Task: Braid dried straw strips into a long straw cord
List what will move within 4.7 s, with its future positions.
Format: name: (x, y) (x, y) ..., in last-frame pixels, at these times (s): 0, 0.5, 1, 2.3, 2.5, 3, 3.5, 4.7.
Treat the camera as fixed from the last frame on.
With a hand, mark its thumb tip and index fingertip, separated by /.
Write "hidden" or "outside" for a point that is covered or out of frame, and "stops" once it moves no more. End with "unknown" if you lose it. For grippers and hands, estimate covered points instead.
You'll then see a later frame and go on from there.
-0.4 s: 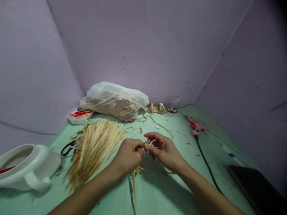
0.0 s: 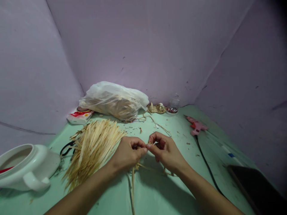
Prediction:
braided straw cord with loose strands: (147, 147) (144, 149) (146, 151) (153, 125) (153, 125) (152, 125) (153, 126) (155, 129)
left hand: (148, 150)/(148, 152) (142, 145)/(141, 149) (144, 149)/(145, 152) (155, 122)/(153, 124) (154, 121)/(153, 122) (154, 120)/(153, 122) (151, 125)/(149, 128) (150, 127)/(149, 127)
right hand: (147, 146)/(150, 145) (144, 145)/(148, 146) (146, 151)/(150, 155) (156, 120)/(154, 123) (155, 119)/(154, 122) (155, 120)/(153, 120) (155, 122)/(152, 121) (158, 128)/(158, 132)

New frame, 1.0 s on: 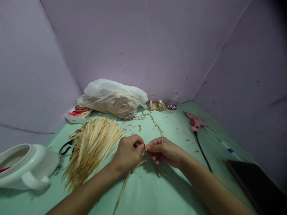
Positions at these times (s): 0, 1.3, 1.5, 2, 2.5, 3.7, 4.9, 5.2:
braided straw cord with loose strands: (145, 149) (152, 123) (152, 122) (152, 123) (152, 123) (154, 126) (154, 130) (155, 128)
left hand: (143, 146)/(144, 149) (154, 120)/(152, 122) (154, 118)/(152, 120) (153, 117)/(153, 119) (151, 122)/(148, 125) (149, 124)/(148, 125) (149, 125)/(149, 127) (150, 127)/(149, 130)
right hand: (145, 148)/(149, 152) (155, 118)/(153, 120) (154, 117)/(153, 120) (154, 117)/(152, 117) (155, 120)/(151, 119) (157, 125)/(157, 129) (155, 127)/(154, 130) (158, 123)/(156, 126)

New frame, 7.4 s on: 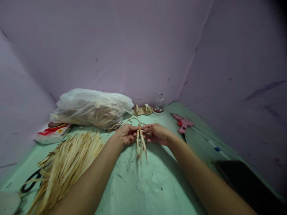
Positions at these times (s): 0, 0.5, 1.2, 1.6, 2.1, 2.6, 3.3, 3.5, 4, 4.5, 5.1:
braided straw cord with loose strands: (139, 131) (142, 134) (142, 135) (142, 135) (142, 136) (142, 135) (142, 136) (140, 136) (141, 138) (140, 135) (141, 133)
left hand: (140, 129)/(141, 129) (142, 136)/(142, 137) (142, 135)/(142, 136) (142, 136)/(141, 137) (143, 136)/(142, 137) (142, 137)/(142, 136) (140, 137)/(141, 138) (140, 137)/(140, 138) (142, 137)/(141, 137) (140, 137)/(140, 137) (144, 140)/(140, 141)
right hand: (144, 133)/(140, 130) (145, 138)/(143, 136) (144, 136)/(142, 135) (145, 135)/(145, 137) (146, 135)/(147, 137) (145, 134)/(146, 136) (144, 136)/(145, 138) (144, 138)/(144, 139) (163, 138)/(161, 139) (142, 135)/(140, 135) (142, 135)/(142, 136)

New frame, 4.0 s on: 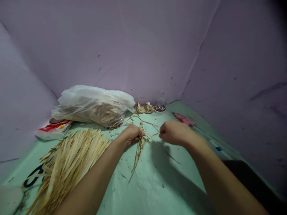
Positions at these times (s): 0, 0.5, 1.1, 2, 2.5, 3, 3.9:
braided straw cord with loose strands: (143, 136) (142, 133) (143, 131) (144, 134) (143, 133) (144, 135) (143, 128)
left hand: (144, 135)/(143, 135) (142, 135)/(142, 135) (146, 138)/(142, 139) (144, 134)/(143, 135) (144, 134)/(142, 134) (145, 135)/(143, 135) (149, 144)/(148, 143)
right hand: (165, 136)/(163, 138) (144, 134)/(142, 133) (144, 133)/(144, 134) (145, 135)/(145, 135) (146, 136)/(147, 136) (155, 131)/(153, 131) (146, 135)/(146, 137)

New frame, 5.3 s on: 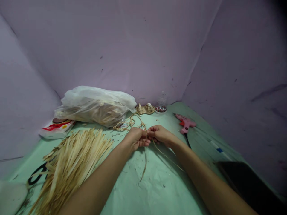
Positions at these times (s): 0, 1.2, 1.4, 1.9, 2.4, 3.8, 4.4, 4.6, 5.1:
left hand: (147, 136)/(149, 133) (144, 138)/(143, 138) (144, 138)/(143, 138) (142, 138)/(143, 138) (144, 139)/(143, 141) (143, 138)/(142, 137) stops
right hand: (147, 134)/(148, 136) (155, 154)/(154, 157) (154, 135)/(152, 136) (146, 137)/(147, 137) (147, 138)/(148, 138) (148, 137)/(146, 138) (145, 143)/(144, 144) (155, 159)/(154, 162) (147, 140)/(143, 138)

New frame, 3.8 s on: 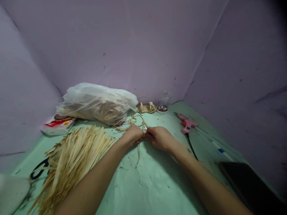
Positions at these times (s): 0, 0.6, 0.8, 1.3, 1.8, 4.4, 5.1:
right hand: (149, 136)/(148, 136) (147, 141)/(146, 142) (156, 158)/(156, 160) (148, 139)/(145, 136) (175, 131)/(171, 128) (147, 137)/(147, 137) (145, 135)/(146, 136)

